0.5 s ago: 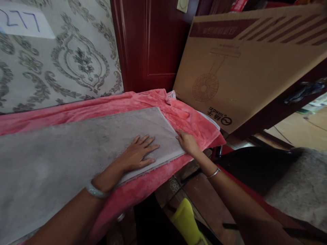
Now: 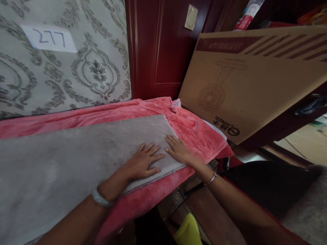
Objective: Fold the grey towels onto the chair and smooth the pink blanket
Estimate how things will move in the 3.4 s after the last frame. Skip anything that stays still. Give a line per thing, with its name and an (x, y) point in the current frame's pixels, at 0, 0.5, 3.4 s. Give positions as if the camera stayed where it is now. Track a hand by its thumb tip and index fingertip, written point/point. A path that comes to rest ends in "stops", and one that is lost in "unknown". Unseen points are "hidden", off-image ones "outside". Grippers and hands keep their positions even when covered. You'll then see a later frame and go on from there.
grey towel: (79, 167) (79, 167) (100, 174)
left hand: (160, 172)/(165, 157) (159, 175)/(163, 156) outside
right hand: (165, 148)/(163, 138) (154, 135)/(153, 127) (164, 117)/(167, 119)

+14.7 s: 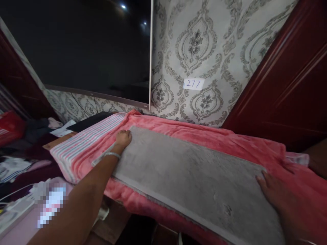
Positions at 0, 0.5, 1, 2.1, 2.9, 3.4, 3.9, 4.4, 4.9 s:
grey towel: (186, 174) (185, 176) (200, 185) (210, 189) (216, 190) (218, 191) (219, 191) (220, 193) (216, 188)
left hand: (131, 134)/(130, 133) (121, 142)/(119, 142) (149, 135)/(150, 133) (150, 150)/(151, 145) (156, 157)/(160, 150) (158, 159)/(161, 151) (158, 160)/(162, 152) (159, 157)/(162, 153) (178, 147)/(176, 139)

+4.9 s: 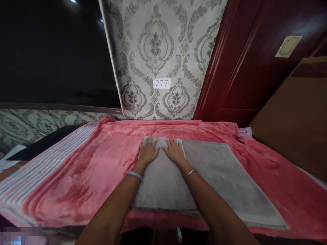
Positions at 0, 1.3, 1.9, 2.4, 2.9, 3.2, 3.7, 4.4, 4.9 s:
grey towel: (194, 177) (194, 177) (194, 177) (195, 175) (178, 178) (170, 169) stops
left hand: (159, 147)/(156, 140) (159, 179)/(159, 164) (160, 177)/(159, 163) (188, 185)/(189, 171) (179, 168)/(179, 157) (161, 155)/(163, 150) (163, 160)/(161, 143) (156, 161)/(153, 148) (157, 169)/(155, 152)
right hand: (163, 146)/(166, 139) (173, 174)/(175, 161) (241, 179)/(241, 173) (247, 178)/(243, 175) (206, 154)/(199, 148) (167, 166)/(162, 155) (210, 161)/(205, 159) (212, 170)/(206, 166) (213, 170)/(208, 166)

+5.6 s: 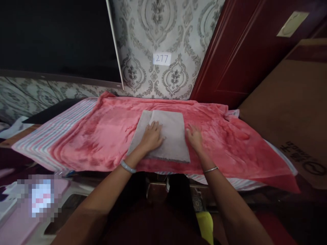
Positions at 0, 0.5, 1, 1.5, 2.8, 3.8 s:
left hand: (163, 138)/(161, 126) (165, 142)/(163, 131) (164, 143)/(163, 133) (163, 144)/(161, 134) (159, 149)/(159, 138) (175, 165)/(183, 149)
right hand: (186, 129)/(186, 124) (168, 132)/(169, 125) (165, 121)/(165, 116) (161, 120)/(161, 114) (160, 122)/(159, 115) (167, 119)/(167, 115)

